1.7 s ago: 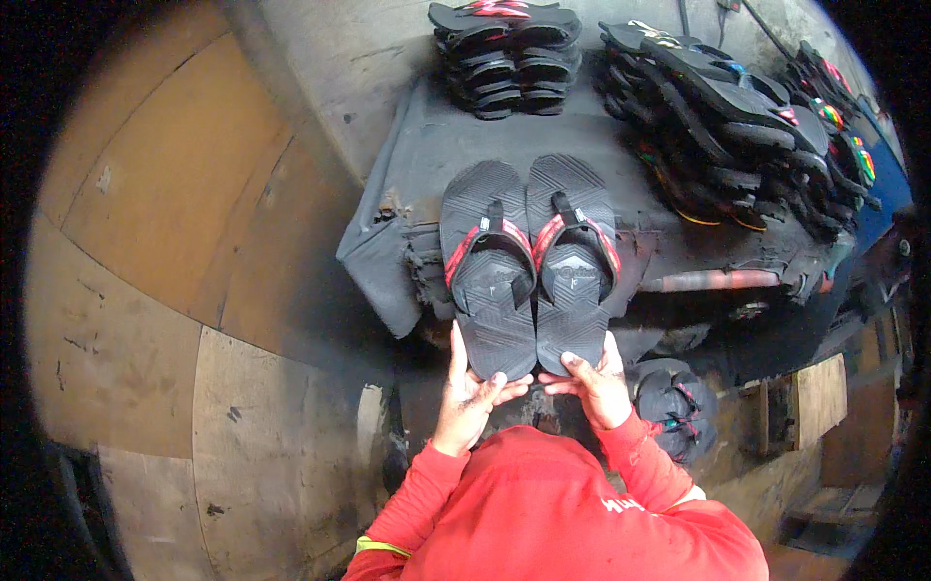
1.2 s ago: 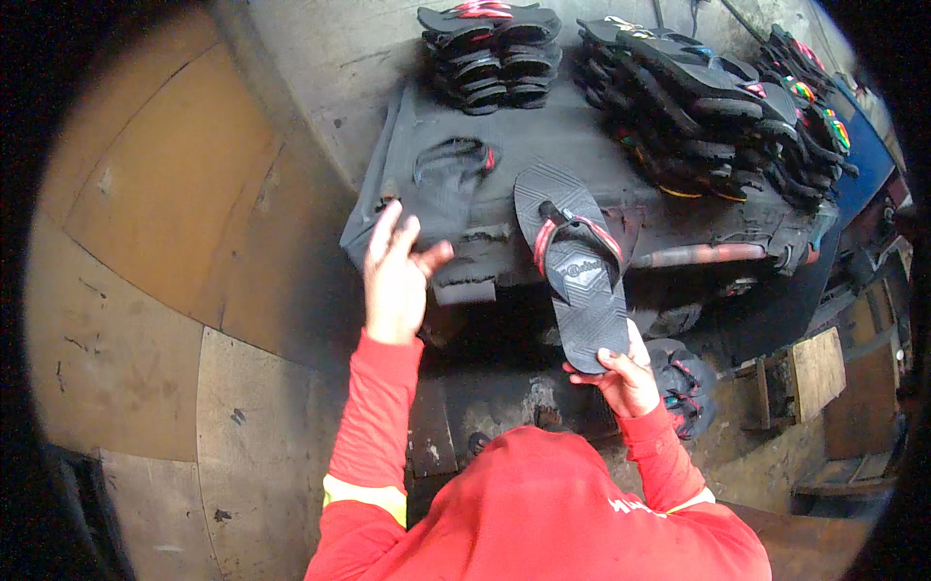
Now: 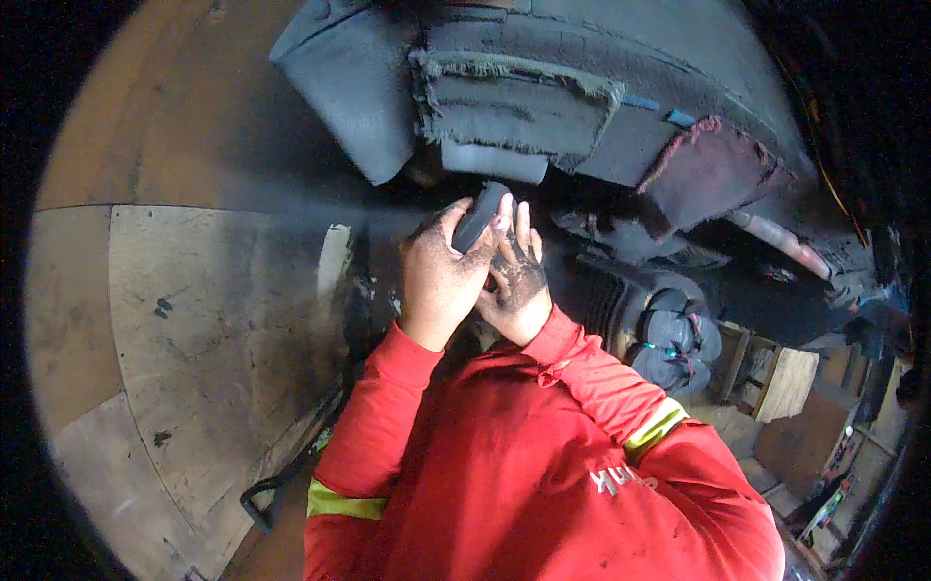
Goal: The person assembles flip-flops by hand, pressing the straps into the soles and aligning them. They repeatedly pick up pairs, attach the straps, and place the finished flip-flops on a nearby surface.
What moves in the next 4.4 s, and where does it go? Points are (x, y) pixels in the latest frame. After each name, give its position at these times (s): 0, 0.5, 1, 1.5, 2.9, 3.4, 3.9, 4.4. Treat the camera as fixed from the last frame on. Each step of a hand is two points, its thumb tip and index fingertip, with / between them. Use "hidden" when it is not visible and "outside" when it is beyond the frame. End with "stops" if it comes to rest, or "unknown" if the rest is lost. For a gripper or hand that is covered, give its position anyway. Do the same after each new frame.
black flip-flop with red strap: (482, 218) (480, 217) (472, 222) (478, 217) (453, 246) (452, 245) (469, 232) (431, 308)
left hand: (500, 220)/(476, 203) (499, 212)/(481, 202) (494, 228)/(464, 193) (498, 220)/(468, 200) (451, 284)/(422, 249) (492, 274)/(436, 199) (470, 279)/(453, 203) (414, 414)/(357, 342)
right hand: (467, 288)/(473, 226) (479, 284)/(475, 224) (465, 266)/(472, 212) (477, 275)/(486, 214) (463, 314)/(460, 263) (474, 200)/(451, 203) (508, 203)/(478, 219) (480, 259)/(499, 217)

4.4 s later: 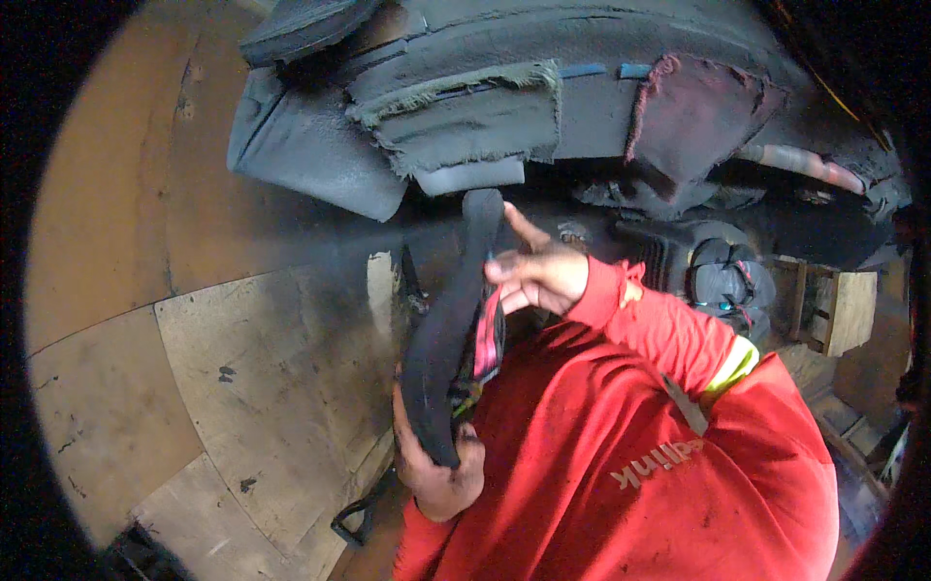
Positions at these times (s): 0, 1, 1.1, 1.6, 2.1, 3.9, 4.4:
black flip-flop with red strap: (457, 327) (466, 243) (458, 261) (486, 240) (489, 307) (490, 327) (517, 242)
left hand: (458, 429)/(393, 375) (451, 282)/(428, 245) (444, 311)/(405, 268) (488, 270)/(440, 202) (487, 399)/(440, 365) (498, 244)/(490, 221) (518, 256)/(512, 216)
right hand: (491, 270)/(510, 218) (506, 198)/(495, 223) (505, 209)/(492, 217) (510, 196)/(497, 208) (508, 310)/(535, 193) (497, 297)/(489, 218) (538, 278)/(518, 194)

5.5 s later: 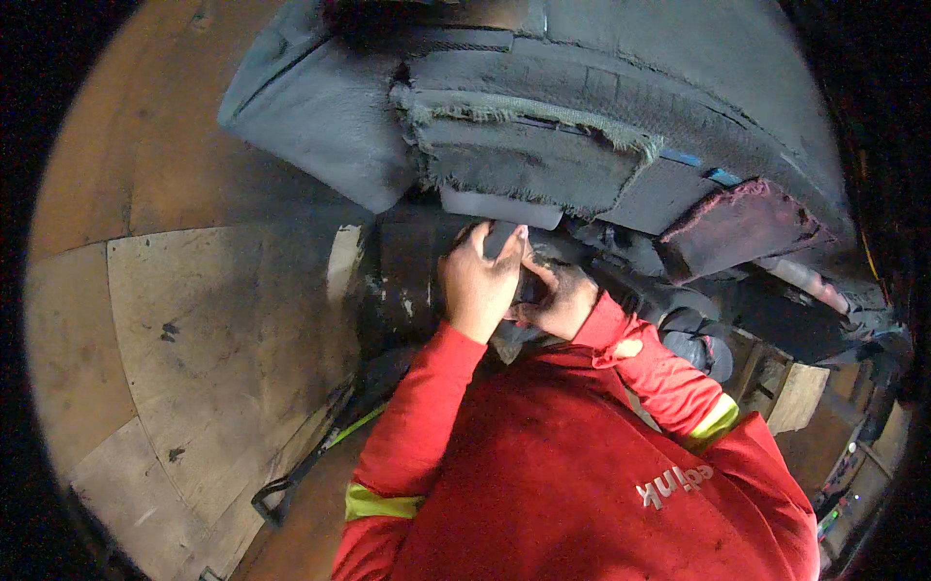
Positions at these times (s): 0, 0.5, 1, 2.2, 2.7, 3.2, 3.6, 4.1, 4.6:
black flip-flop with red strap: (508, 254) (511, 259) (500, 249) (496, 252) (488, 260) (508, 256) (478, 274) (457, 364) (492, 258)
left hand: (522, 233)/(502, 229) (521, 272)/(495, 243) (518, 237)/(486, 228) (510, 260)/(491, 234) (486, 282)/(468, 243) (509, 264)/(492, 239) (467, 318)/(453, 271) (440, 453)/(400, 400) (527, 262)/(487, 236)
right hand: (507, 318)/(510, 257) (524, 276)/(502, 250) (513, 312)/(505, 253) (526, 226)/(505, 228) (524, 231)/(498, 228) (534, 233)/(510, 238) (517, 245)/(498, 232) (487, 333)/(525, 246) (517, 232)/(500, 224)

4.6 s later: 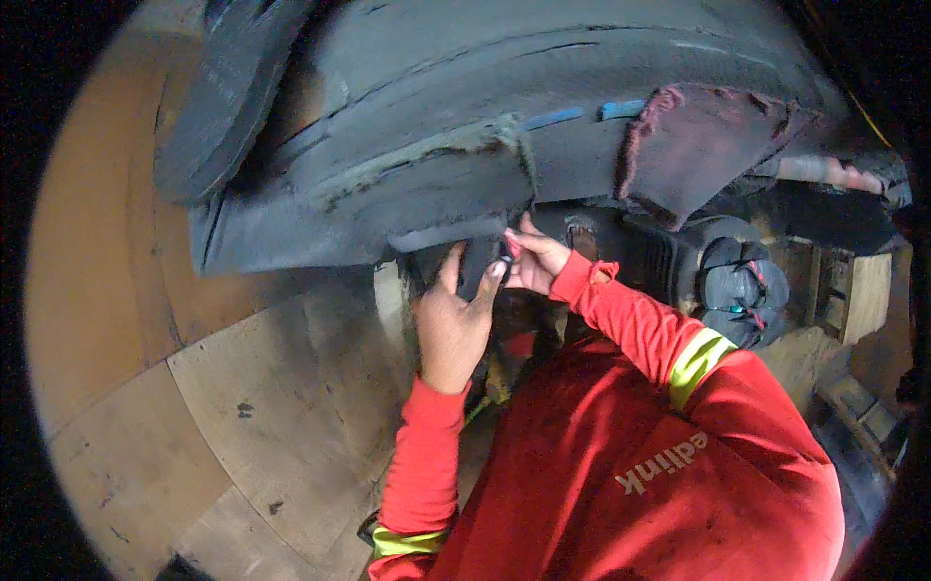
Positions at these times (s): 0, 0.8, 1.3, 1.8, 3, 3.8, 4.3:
black flip-flop with red strap: (486, 264) (453, 302) (465, 288) (487, 352) (507, 318) (483, 316) (521, 290)
left hand: (501, 265)/(464, 251) (411, 344)/(395, 312) (461, 326)/(430, 297) (486, 427)/(455, 395) (498, 246)/(496, 222) (474, 265)/(445, 256) (500, 245)/(478, 232)
right hand: (509, 228)/(495, 225) (492, 264)/(485, 267) (493, 236)/(476, 230) (505, 309)/(512, 219) (506, 300)/(482, 238) (494, 367)/(460, 280) (534, 318)/(498, 241)

